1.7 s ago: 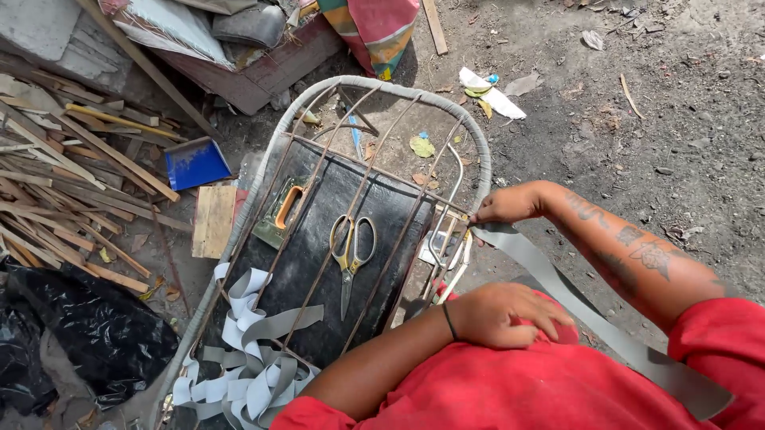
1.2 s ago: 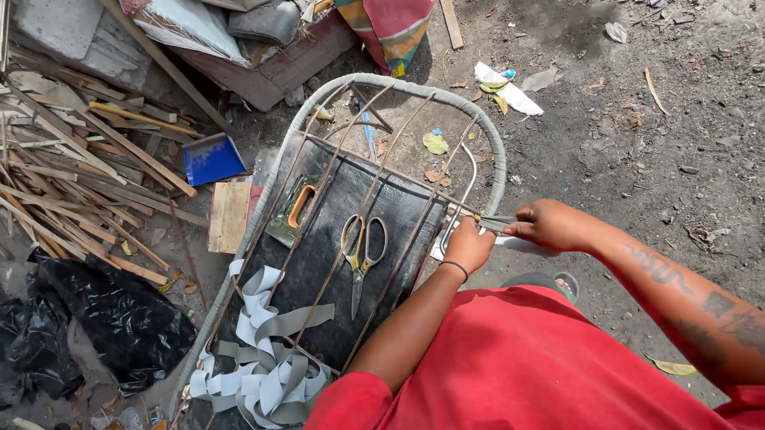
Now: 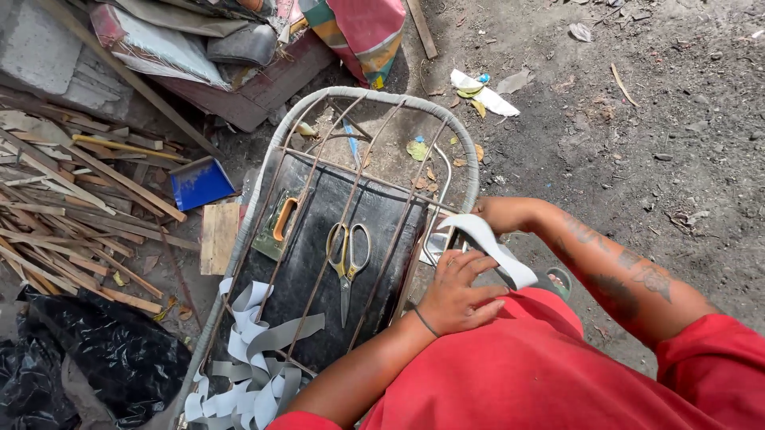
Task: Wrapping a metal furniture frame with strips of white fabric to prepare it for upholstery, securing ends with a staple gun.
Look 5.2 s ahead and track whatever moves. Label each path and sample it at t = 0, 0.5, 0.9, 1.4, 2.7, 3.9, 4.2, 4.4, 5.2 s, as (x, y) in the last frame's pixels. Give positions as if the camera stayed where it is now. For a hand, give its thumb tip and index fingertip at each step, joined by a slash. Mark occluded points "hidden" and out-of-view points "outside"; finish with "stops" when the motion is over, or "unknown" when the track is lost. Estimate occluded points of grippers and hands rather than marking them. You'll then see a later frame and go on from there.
grey-white fabric strip: (490, 245) (493, 261) (445, 226) (473, 240) (463, 247) (447, 260) (456, 239) (452, 239) (486, 285)
long thin pale wooden strip: hidden (462, 241) (446, 277) hidden (458, 268) (444, 293) (438, 299) (437, 297) (451, 272)
left hand: (504, 302)/(506, 291) (471, 247)/(462, 224) (449, 244)/(449, 217) (465, 259)/(452, 228) (442, 240)/(450, 228) (440, 269)/(444, 267) (469, 246)/(452, 234) (446, 234)/(451, 223) (448, 287)/(427, 259)
right hand: (464, 222)/(472, 239) (479, 241)/(486, 250) (458, 225)/(462, 235) (476, 240)/(481, 254) (447, 229)/(447, 225) (442, 238)/(439, 243) (437, 239)/(433, 241) (429, 236)/(427, 232) (467, 249)/(474, 261)

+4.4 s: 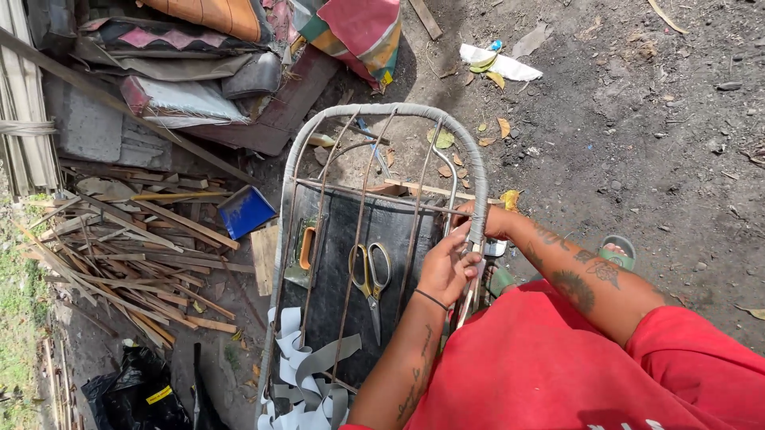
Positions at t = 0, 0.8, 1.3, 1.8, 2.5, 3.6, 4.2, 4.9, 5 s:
grey-white fabric strip: (476, 236) (518, 281) (501, 279) (461, 242) (530, 286) (468, 252) (475, 237) (480, 238) (481, 242)
long thin pale wooden strip: (467, 301) (476, 276) (476, 276) (476, 276) (476, 276) (476, 276) outside outside (455, 331)
left hand: (465, 235)/(470, 221) (473, 292)/(449, 264) (487, 269)/(483, 266) (466, 246)/(476, 260) (482, 257)/(474, 236) (490, 280)/(483, 274) (464, 344)/(465, 347) (458, 336)/(453, 341) (466, 340)/(450, 336)
right hand: (453, 235)/(450, 232) (492, 245)/(501, 257) (483, 250)/(493, 254) (476, 237)/(490, 236) (522, 261)/(545, 287) (475, 242)/(494, 245) (474, 232)/(484, 236) (484, 233)/(501, 242) (482, 236)/(499, 247)

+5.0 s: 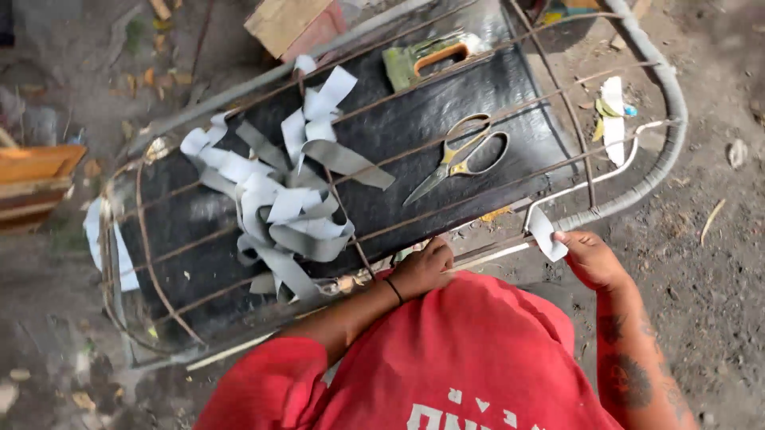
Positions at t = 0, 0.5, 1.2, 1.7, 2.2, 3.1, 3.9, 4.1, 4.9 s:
grey-white fabric strip: (546, 235) (545, 246) (529, 213) (534, 220) (559, 225) (537, 216) (546, 274) (538, 266) (541, 223)
long thin pale wooden strip: (460, 268) (482, 262) (507, 250) (492, 256) (489, 255) (510, 256) (505, 255) (499, 254) (496, 254)
left hand: (453, 279)/(446, 265) (543, 212)/(526, 241) (554, 216)/(537, 230) (546, 239)/(533, 238) (539, 242)/(535, 237) (553, 221)/(541, 239) (544, 225)/(536, 237) (539, 225)/(523, 250) (540, 240)/(537, 233)
right hand: (554, 233)/(554, 252) (553, 261)/(548, 275) (521, 210)/(519, 209) (554, 221)/(546, 213) (563, 209)/(547, 227) (552, 234)/(550, 256) (552, 264)/(535, 292) (536, 240)/(530, 261) (555, 213)/(542, 222)

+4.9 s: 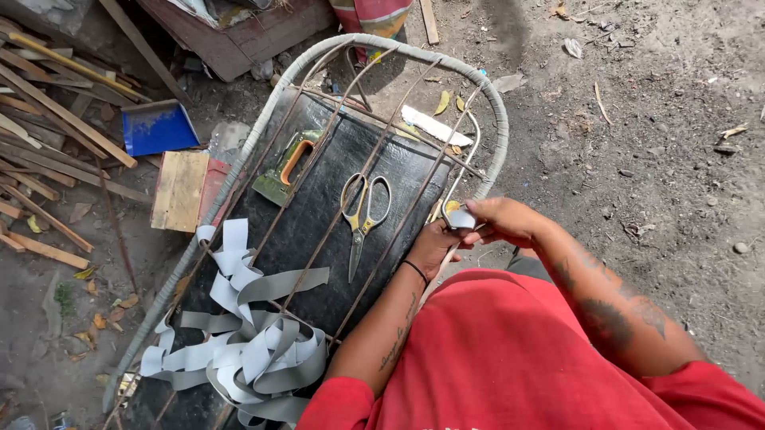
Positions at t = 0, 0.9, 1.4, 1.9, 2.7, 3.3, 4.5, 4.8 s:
grey-white fabric strip: (461, 219) (457, 228) (469, 221) (485, 241) (457, 221) (465, 224) hidden hidden
long thin pale wooden strip: (439, 272) (432, 284) (428, 290) (437, 274) (451, 249) (446, 261) (376, 376) (380, 373)
left hand: (471, 231)/(466, 226) (456, 219)/(459, 229) (472, 233)/(463, 225) (462, 233)/(458, 225) (457, 224)/(452, 237) (442, 270)/(432, 253) (346, 418)/(358, 409) outside
right hand: (463, 205)/(462, 217) (478, 247)/(479, 242) (465, 202)/(466, 224) (500, 249)/(501, 265) (468, 220)/(470, 225) (464, 228)/(458, 226) (464, 222)/(457, 222) (470, 223)/(465, 223)

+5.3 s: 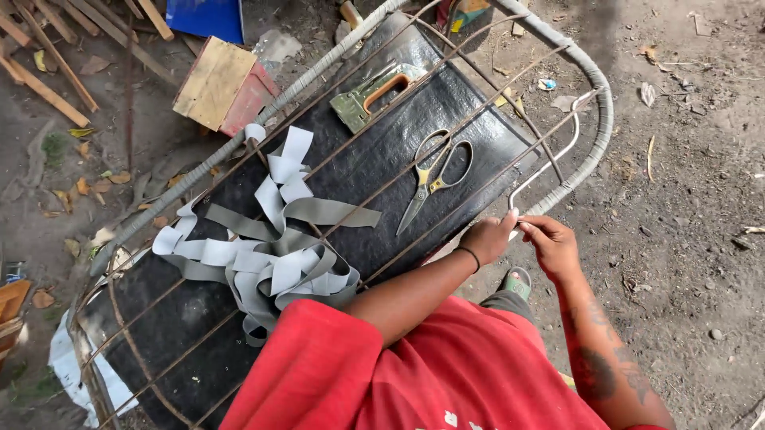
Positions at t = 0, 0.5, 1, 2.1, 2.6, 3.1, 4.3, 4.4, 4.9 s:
grey-white fabric strip: (330, 214) (330, 214) (295, 216) (594, 319) outside (530, 218) (515, 211) (512, 211) (515, 220)
long thin pale wooden strip: (512, 235) (539, 225) hidden (465, 271) (463, 279) (461, 276) (488, 266) (480, 266) (453, 289)
left hand: (519, 209)/(505, 240) (531, 224)/(534, 243) (517, 214)/(510, 232) (525, 221)/(515, 240) (530, 225)/(522, 241) (527, 226)/(520, 225) (550, 221)/(530, 236) (537, 228)/(522, 238) (527, 241)/(519, 235)
right hand: (523, 224)/(522, 216) (550, 195)/(546, 208) (327, 207)/(323, 198) outside outside (528, 210)/(534, 203) (500, 210)/(494, 208) (500, 196)/(489, 207) (522, 214)/(529, 226)

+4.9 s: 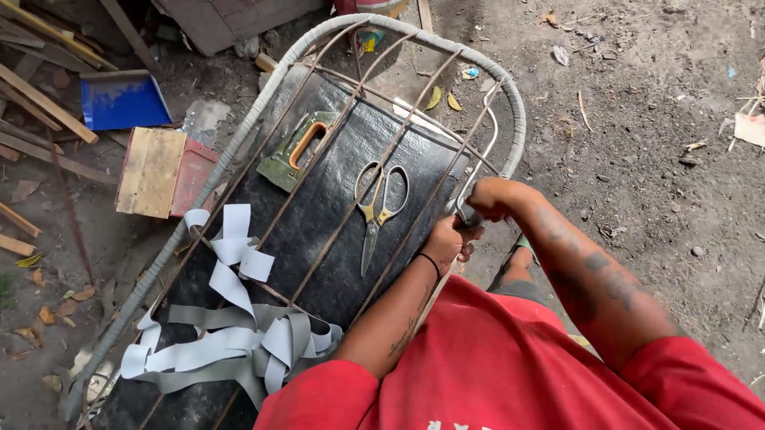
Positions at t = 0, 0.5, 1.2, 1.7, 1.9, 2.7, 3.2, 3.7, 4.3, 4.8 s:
grey-white fabric strip: (467, 215) (487, 221) (525, 265) (437, 214) (437, 210) (493, 259) (480, 226) (522, 271) (483, 270) (434, 225)
long thin pale wooden strip: (433, 299) (435, 294) (426, 297) (426, 300) (426, 302) (427, 307) (431, 295) (432, 294) (431, 294) (368, 384)
left hand: (484, 231)/(476, 227) (479, 230)/(477, 225) (477, 229)/(471, 214) (464, 207)/(464, 238) (461, 206)/(465, 223) (478, 230)/(481, 225) (472, 232)/(475, 227) (474, 235)/(477, 227) (470, 244)/(469, 234) (441, 219)/(448, 239)
right hand: (472, 207)/(482, 216) (496, 239)/(492, 236) (472, 209)/(489, 227) (450, 219)/(457, 225) (442, 210)/(436, 216) (473, 212)/(471, 209) (494, 261)/(492, 262) (560, 268)/(565, 284) (483, 258)/(489, 270) (441, 241)/(444, 241)

